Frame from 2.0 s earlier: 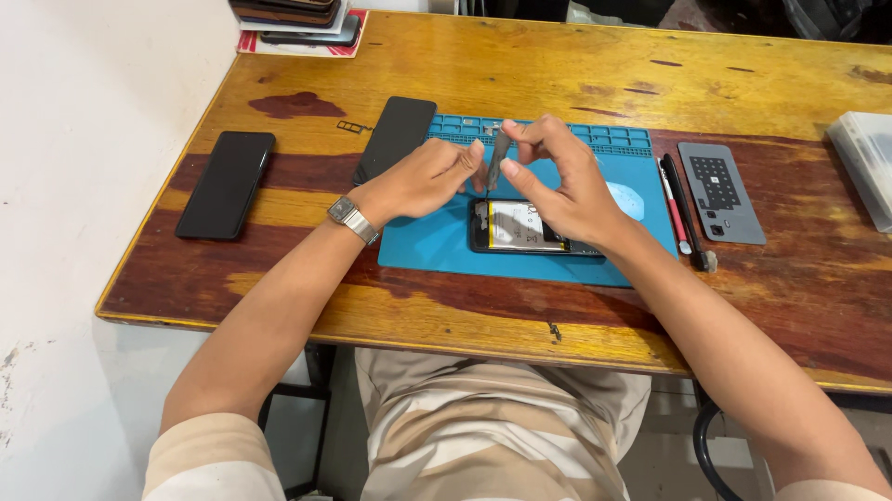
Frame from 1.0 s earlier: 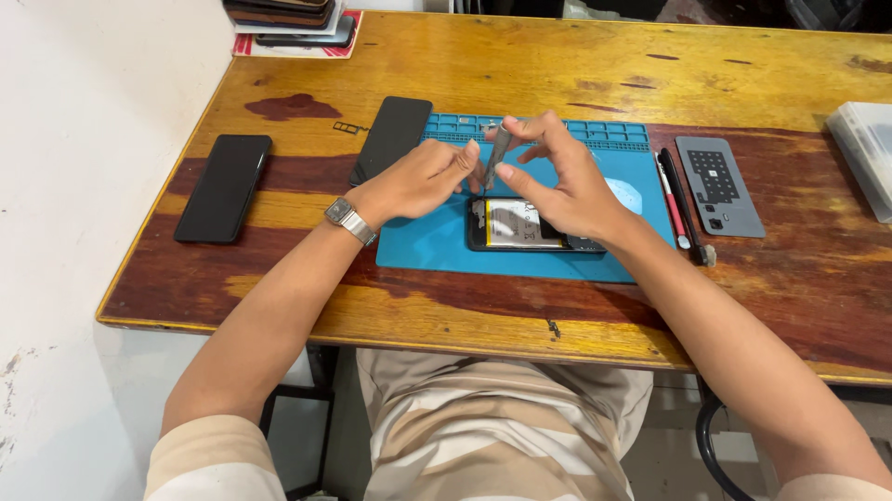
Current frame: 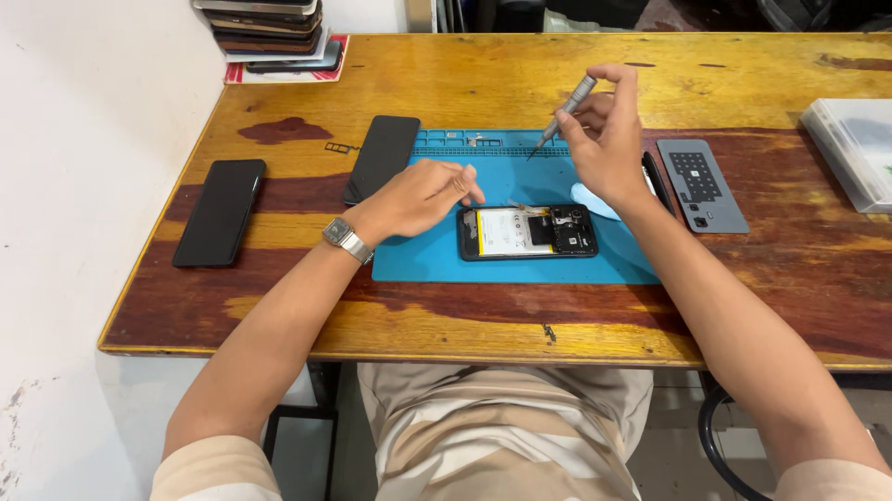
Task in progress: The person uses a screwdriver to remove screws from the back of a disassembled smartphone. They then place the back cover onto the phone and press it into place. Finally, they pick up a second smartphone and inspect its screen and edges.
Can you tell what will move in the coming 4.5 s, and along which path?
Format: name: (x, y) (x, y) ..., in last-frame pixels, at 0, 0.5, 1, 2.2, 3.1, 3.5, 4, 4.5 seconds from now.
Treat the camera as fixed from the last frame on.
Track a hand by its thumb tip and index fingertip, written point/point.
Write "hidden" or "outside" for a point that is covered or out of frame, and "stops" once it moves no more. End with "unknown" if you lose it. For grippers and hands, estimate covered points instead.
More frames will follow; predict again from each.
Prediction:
silver precision screwdriver: (564, 113) (545, 134) (540, 132) (535, 140) (532, 143) (550, 124) (527, 171) (517, 172)
left hand: (476, 170)/(477, 203) (478, 173)/(475, 204) (485, 200)/(481, 197) (474, 194)/(480, 188) (455, 168)/(461, 164) (464, 176)/(465, 175) (466, 176)/(466, 177) (477, 185)/(477, 180)
right hand: (562, 113)/(590, 76) (542, 132)/(567, 96) (538, 135)/(564, 97) (535, 140)/(556, 101) (531, 144)/(551, 104) (545, 127)/(555, 89) (510, 181)/(520, 182) (504, 184)/(514, 176)

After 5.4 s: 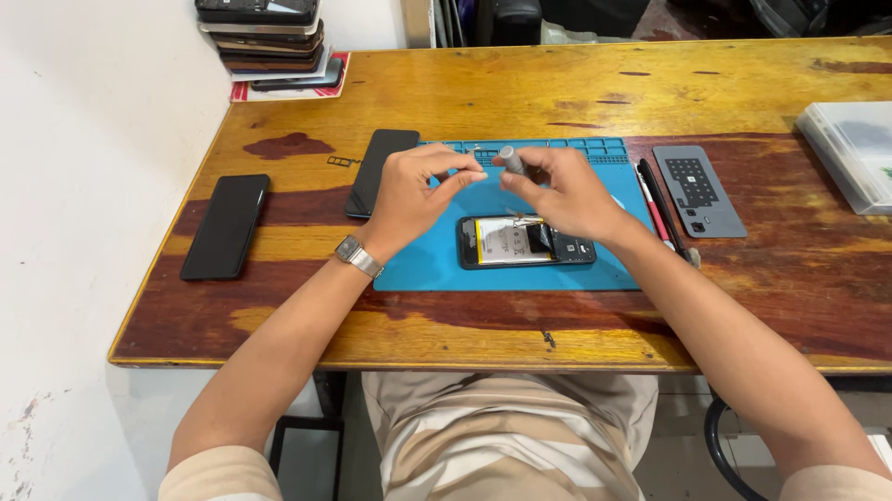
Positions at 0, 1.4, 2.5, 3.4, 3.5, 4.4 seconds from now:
silver precision screwdriver: (517, 166) (552, 151) (561, 151) (538, 140) (537, 140) (484, 175)
left hand: (479, 176)/(475, 169) (490, 194)/(491, 189) (495, 199)/(494, 194) (491, 189)/(490, 186) (490, 193)/(489, 189) (465, 164)/(458, 212)
right hand: (503, 179)/(497, 168) (531, 151)/(597, 127) (539, 156)/(605, 134) (527, 155)/(574, 111) (526, 155)/(571, 110) (480, 185)/(499, 145)

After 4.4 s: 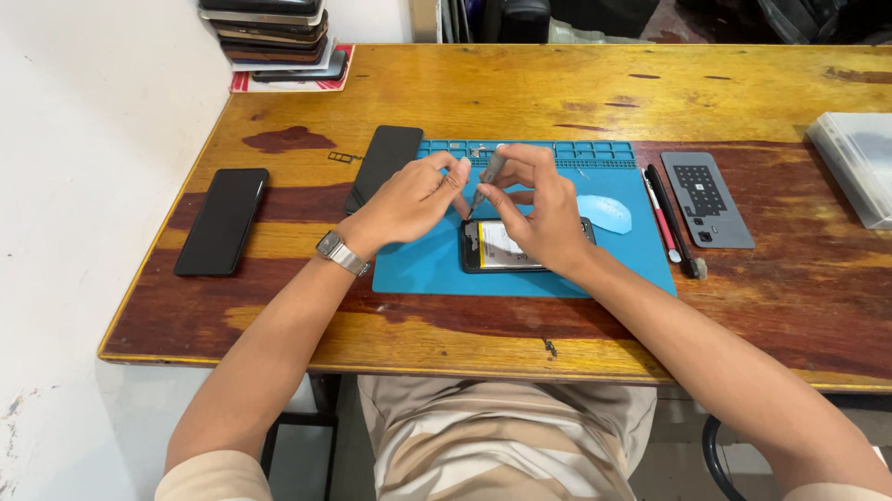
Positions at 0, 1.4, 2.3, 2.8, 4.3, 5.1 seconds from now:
silver precision screwdriver: (488, 178) (474, 182) (472, 196) (601, 106) (564, 129) (537, 159)
left hand: (469, 167)/(461, 215) (457, 157)/(453, 198) (463, 161)/(454, 199) (464, 165)/(457, 202) (479, 195)/(470, 191) (487, 187)/(486, 183)
right hand: (483, 188)/(504, 148) (484, 204)/(486, 162) (468, 216)/(480, 176) (587, 127)/(562, 120) (536, 161)/(544, 156) (499, 176)/(497, 186)

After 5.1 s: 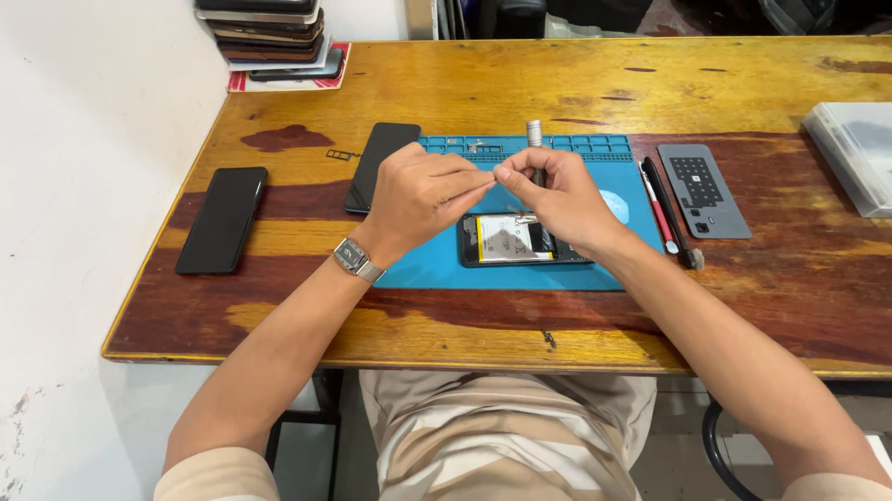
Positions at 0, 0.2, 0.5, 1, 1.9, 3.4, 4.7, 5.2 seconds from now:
silver precision screwdriver: (537, 156) (541, 145) (533, 144) (574, 132) (561, 144) (488, 200) (471, 213) (465, 213)
left hand: (488, 184)/(486, 180) (490, 177)/(487, 171) (481, 168)/(484, 163) (496, 191)/(504, 193) (496, 194)/(504, 193) (456, 198)/(456, 230) (454, 160)/(464, 201) (452, 160)/(460, 200)
right hand: (499, 173)/(498, 183) (510, 156)/(499, 162) (521, 151)/(558, 84) (557, 134)/(624, 107) (540, 149)/(605, 126) (471, 215)/(504, 172) (469, 233)/(477, 191) (465, 233)/(467, 193)

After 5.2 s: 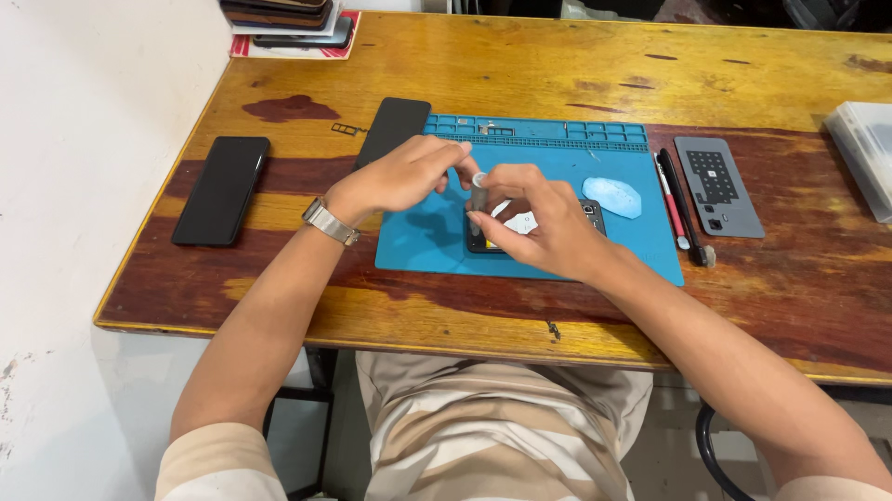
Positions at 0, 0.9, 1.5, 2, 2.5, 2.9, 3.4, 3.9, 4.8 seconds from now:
silver precision screwdriver: (478, 199) (479, 202) (483, 199) (526, 144) (601, 94) (595, 95) (570, 117) (560, 124) (503, 184)
left hand: (467, 143)/(471, 186) (472, 146)/(472, 188) (469, 141)/(481, 179) (447, 150)/(451, 147) (458, 154)/(450, 153) (481, 152)/(476, 156) (496, 155)/(494, 171) (500, 157)/(498, 178) (471, 148)/(482, 233)
right hand: (477, 220)/(482, 179) (481, 216)/(475, 178) (487, 217)/(480, 170) (520, 155)/(548, 100) (595, 96)/(639, 57) (585, 97)/(640, 57) (562, 123)/(619, 85) (553, 137)/(604, 99) (500, 196)/(508, 140)

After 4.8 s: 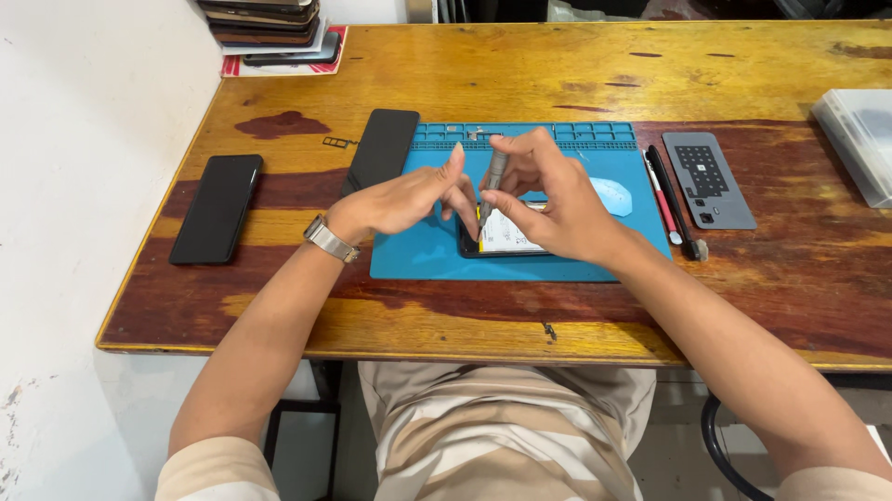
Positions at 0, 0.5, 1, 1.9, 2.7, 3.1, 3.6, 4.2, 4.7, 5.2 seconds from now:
silver precision screwdriver: (491, 186) (484, 198) (479, 211) (475, 204) (480, 202) (550, 118) (554, 117) (561, 115) (573, 79) (542, 100)
left hand: (456, 153)/(473, 235) (457, 157)/(470, 243) (437, 132)/(465, 201) (448, 140)/(464, 200) (451, 138)/(465, 202) (463, 155)/(462, 198) (464, 159)/(460, 199) (461, 158)/(454, 186) (463, 162)/(443, 192) (463, 163)/(423, 199)
right hand: (489, 198)/(492, 143) (481, 214)/(480, 166) (484, 220)/(473, 188) (483, 224)/(471, 179) (477, 218)/(479, 181) (550, 117)/(578, 97) (555, 116)/(577, 100) (564, 107)/(593, 86) (557, 99)/(544, 108) (516, 134)/(522, 127)

